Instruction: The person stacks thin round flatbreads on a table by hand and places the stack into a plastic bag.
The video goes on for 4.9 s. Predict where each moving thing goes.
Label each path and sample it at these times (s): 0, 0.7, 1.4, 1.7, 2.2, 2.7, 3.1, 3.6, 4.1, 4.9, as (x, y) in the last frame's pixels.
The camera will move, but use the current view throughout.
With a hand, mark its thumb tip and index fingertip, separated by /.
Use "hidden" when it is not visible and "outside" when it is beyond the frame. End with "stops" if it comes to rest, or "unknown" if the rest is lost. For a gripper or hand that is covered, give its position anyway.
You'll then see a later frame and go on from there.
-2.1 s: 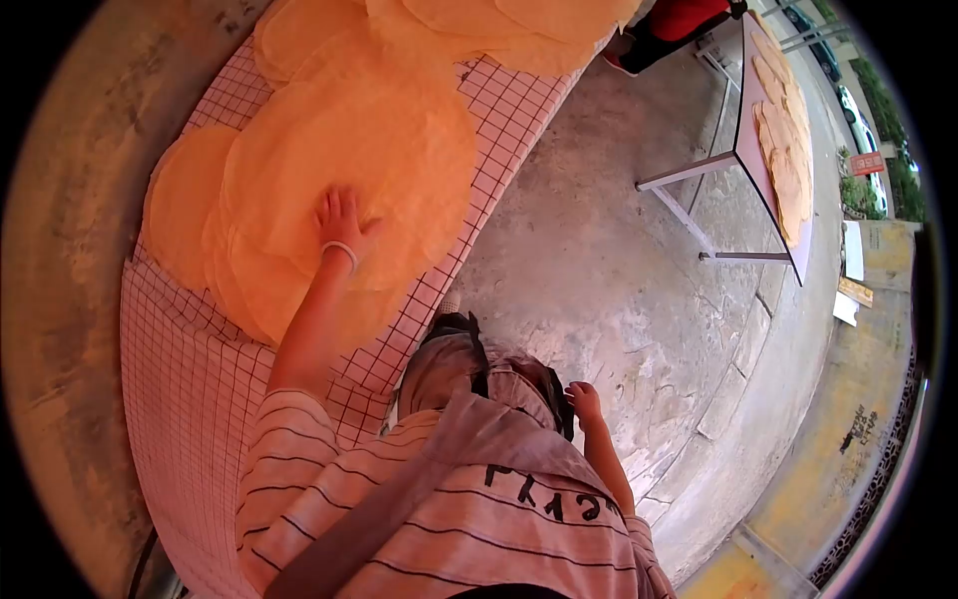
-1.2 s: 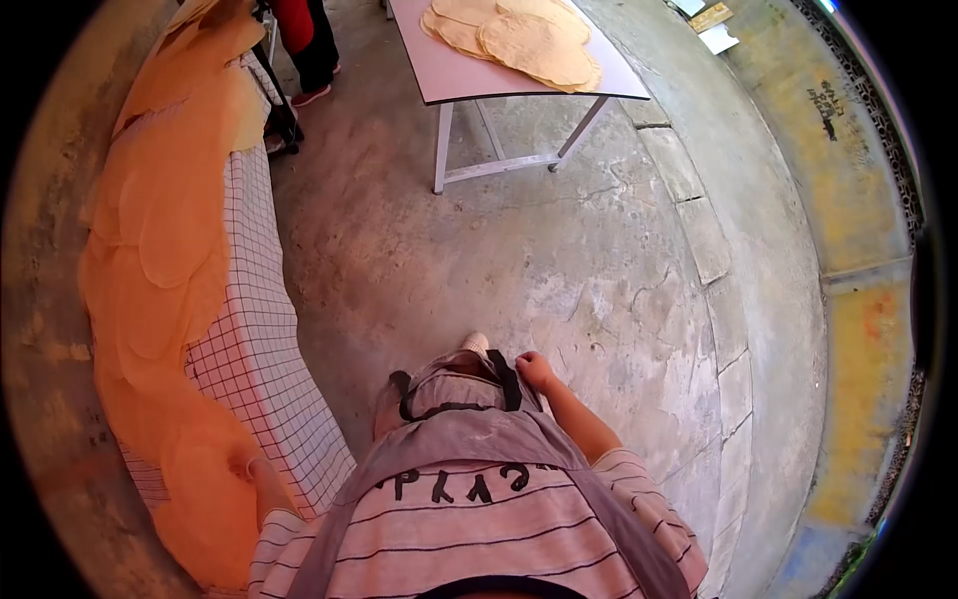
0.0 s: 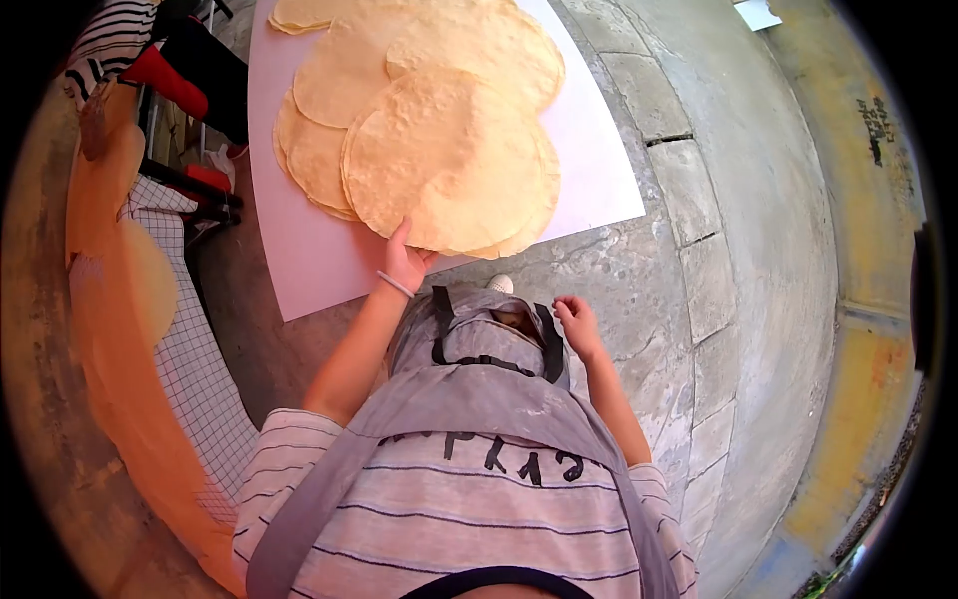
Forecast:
stack of round flatbreads: (449, 162) (546, 106) (507, 137) (509, 125) (504, 89) (586, 4) (511, 125) (592, 41) (508, 113) (606, 116)
left hand: (412, 218)/(422, 217) (353, 106)/(353, 103) (441, 185)/(451, 193) (463, 183)/(466, 189) (472, 158)/(485, 166) (443, 190)/(443, 186) (462, 176)/(461, 179) (452, 182)/(454, 188) (458, 163)/(462, 162) (437, 109)/(441, 115)
right hand: (556, 304)/(554, 303) (612, 157)/(611, 136) (482, 209)/(485, 190) (514, 153)/(515, 150) (510, 143)/(502, 125) (611, 17)/(611, 10) (472, 162)/(472, 152) (627, 18)/(629, 22) (520, 144)/(518, 135) (653, 93)/(645, 91)

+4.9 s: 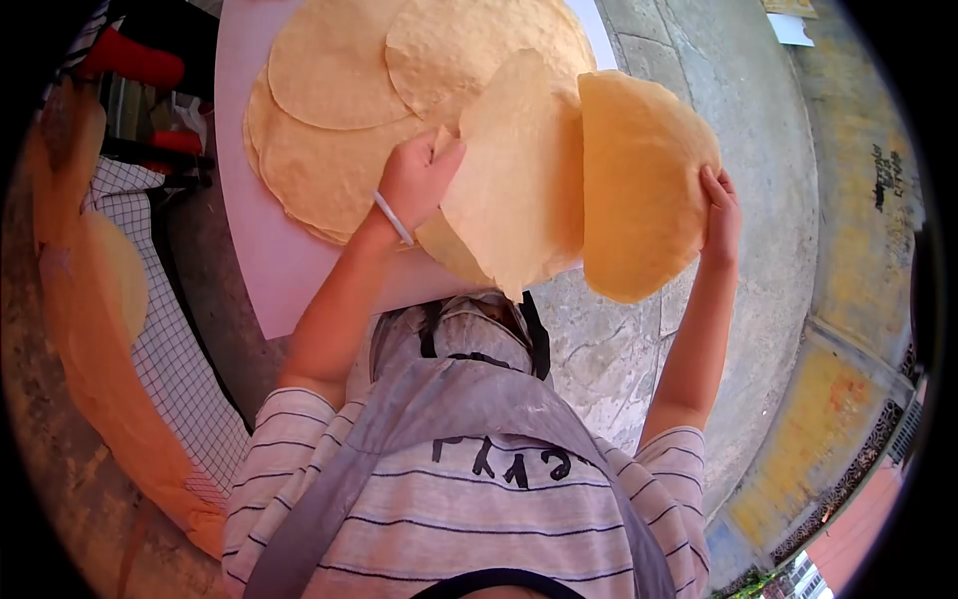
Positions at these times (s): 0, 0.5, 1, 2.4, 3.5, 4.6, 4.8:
stack of round flatbreads: (644, 183) (558, 168) (521, 176) (557, 200) (634, 179) (749, 41) (708, 10)
torn flatbread: (506, 177) (318, 166) (351, 163) stops
left hand: (449, 152)/(451, 155) (285, 214)/(270, 201) (472, 237)/(469, 226) (477, 243)/(467, 232) (602, 237)/(579, 224) (564, 41)/(543, 45) outside
right hand: (703, 170)/(694, 160) (511, 215)/(507, 193) (472, 214)/(480, 212) (629, 206)/(625, 192) (678, 151)/(678, 151) (770, 38)/(754, 28) outside

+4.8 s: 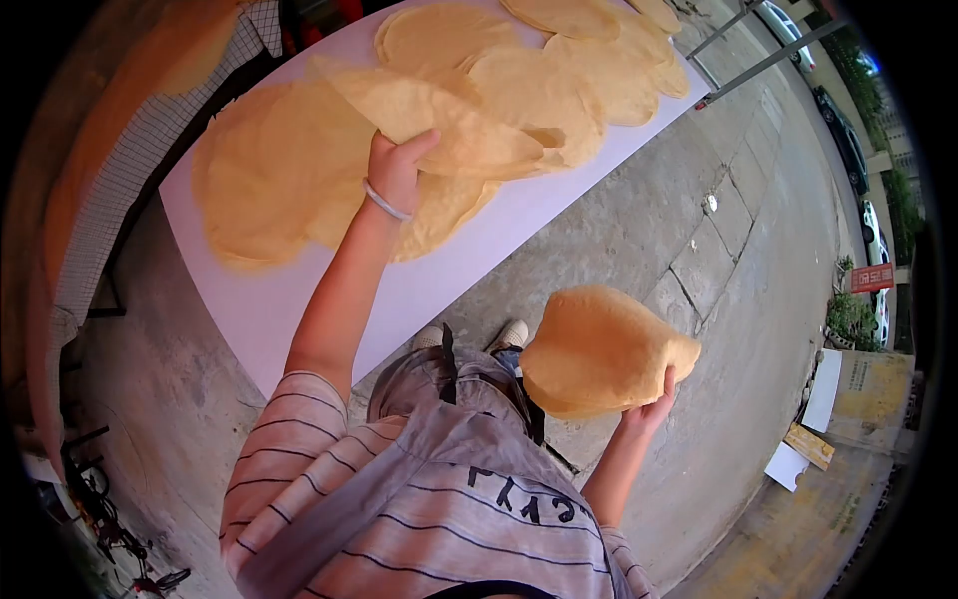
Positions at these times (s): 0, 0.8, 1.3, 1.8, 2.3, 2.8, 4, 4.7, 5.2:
stack of round flatbreads: (606, 352) (488, 171) (560, 131) (481, 165) (472, 164) (591, 144) (592, 114) (572, 14) (472, 116)
left hand: (430, 141)/(422, 114) (432, 229)/(438, 222) (389, 238)/(394, 237) (425, 191)/(434, 191) (453, 198)/(438, 183) (381, 218)/(371, 210) (344, 159)/(352, 162) (430, 207)/(439, 192) (460, 163)/(455, 161)
right hand: (674, 369)/(661, 346) (469, 218)/(463, 203) (608, 118)/(581, 116) (443, 188)/(442, 183) (446, 179)/(454, 188) (657, 128)/(629, 120) (668, 104)/(638, 93) (572, 48)/(566, 45) (472, 146)/(463, 140)

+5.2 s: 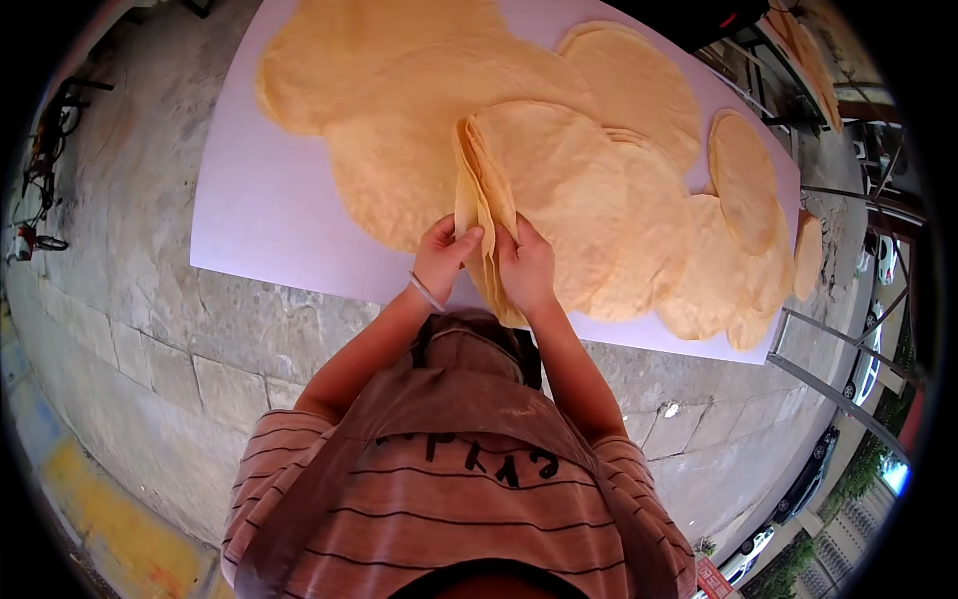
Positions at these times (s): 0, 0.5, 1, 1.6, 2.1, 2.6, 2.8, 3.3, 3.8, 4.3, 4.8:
stack of round flatbreads: (539, 202) (545, 199) (608, 212) (536, 210) (512, 201) (547, 156) (512, 213) (531, 228) (545, 222) (549, 219) (539, 206)
left hand: (476, 231)/(479, 220) (492, 226)/(492, 222) (395, 190)/(391, 189) (505, 216)/(509, 177) (498, 241)/(502, 206) (361, 170)/(401, 152) (412, 191)/(416, 187) (434, 196)/(434, 192) (452, 170)/(443, 159) (481, 178)/(478, 170) (438, 186)/(438, 180)
right hand: (503, 228)/(505, 212) (511, 226)/(516, 213) (674, 244)/(650, 218) (517, 186)/(513, 177) (508, 173)/(504, 162) (633, 293)/(643, 260) (578, 284)/(576, 273) (619, 254)/(618, 248) (623, 271)/(614, 271) (597, 287)/(605, 284) (613, 266)/(601, 265)

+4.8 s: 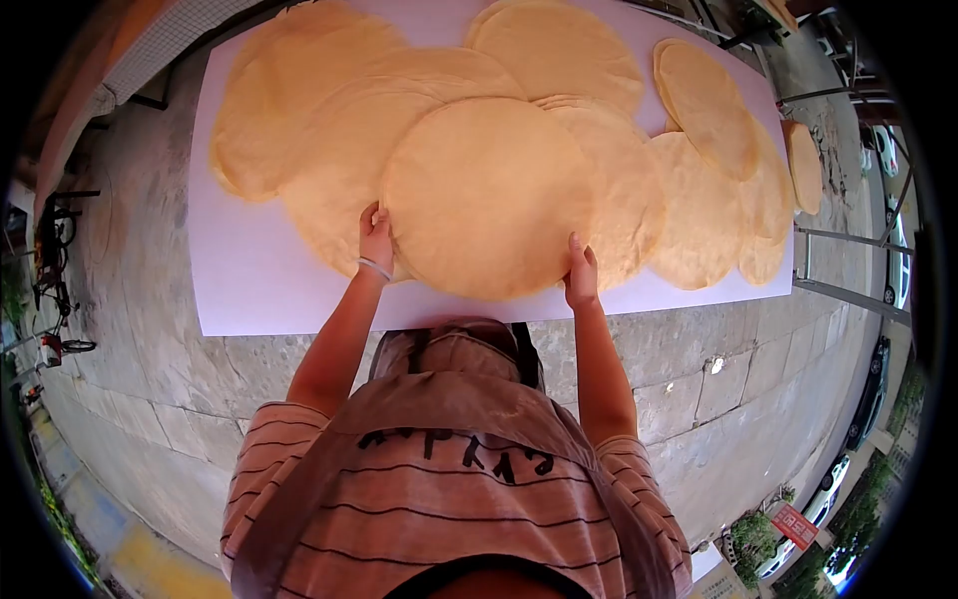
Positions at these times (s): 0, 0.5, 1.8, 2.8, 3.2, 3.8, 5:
stack of round flatbreads: (486, 198) (487, 199) (225, 249) (255, 257) stops
bunch of round flatbreads: hidden hidden hidden (399, 169) (384, 177) (511, 225) (551, 195)
left hand: (386, 209)/(387, 203) (400, 220)/(394, 215) (177, 307)/(180, 299) (254, 283)/(235, 271) (317, 282)/(305, 271) (417, 232)/(430, 231) (371, 241)/(375, 242)
right hand: (578, 234)/(570, 237) (564, 232)/(575, 245) (301, 250)/(312, 229) (471, 139)/(514, 123) (443, 152)/(458, 143) (478, 223)/(488, 205) (611, 202)/(613, 187)

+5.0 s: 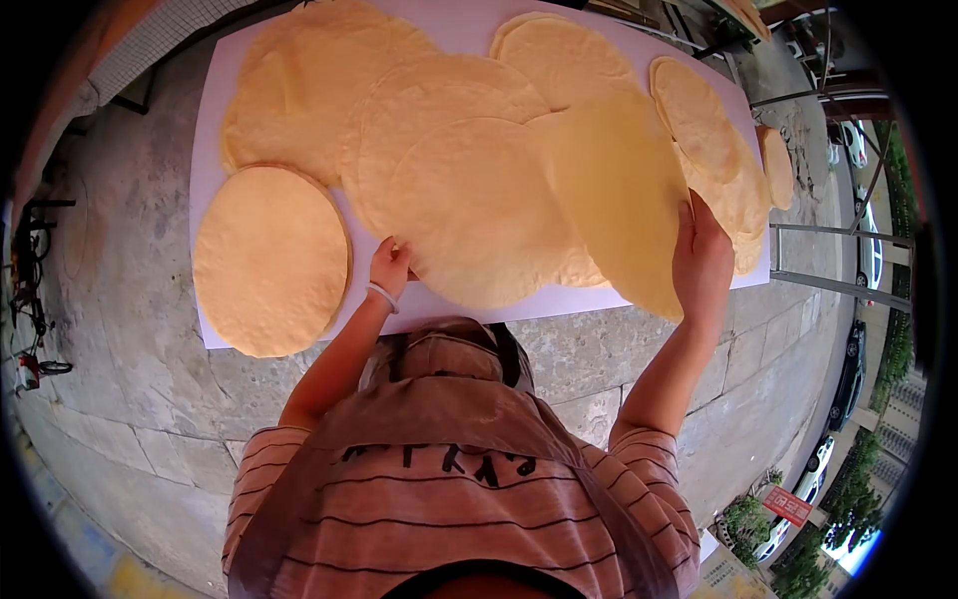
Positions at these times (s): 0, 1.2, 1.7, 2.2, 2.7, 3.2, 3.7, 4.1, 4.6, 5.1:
bunch of round flatbreads: (621, 195) (466, 172) (752, 223) (622, 196) (704, 198) (767, 275) (772, 270) (697, 183) (749, 254) (780, 289)
small pile of round flatbreads: (593, 191) (593, 191) (593, 191) (593, 191) (593, 191) (635, 196) (603, 201) (606, 223) (581, 225) (711, 222)
left hand: (410, 240)/(411, 241) (380, 207)/(381, 212) (512, 208)/(501, 211) (556, 216)/(561, 224) (551, 224)/(550, 234) (629, 202)/(614, 191) (544, 222)/(543, 208) (564, 221)/(572, 209) (553, 227)/(542, 223) (678, 227)/(665, 200)
right hand: (672, 201)/(667, 190) (505, 197)/(489, 195) (738, 207)/(731, 199) (642, 195)/(645, 183) (726, 225)/(718, 215) (796, 275)/(789, 260) (807, 266)/(802, 255) (689, 225)/(684, 212) (792, 252)/(789, 240) (820, 296)/(818, 291)

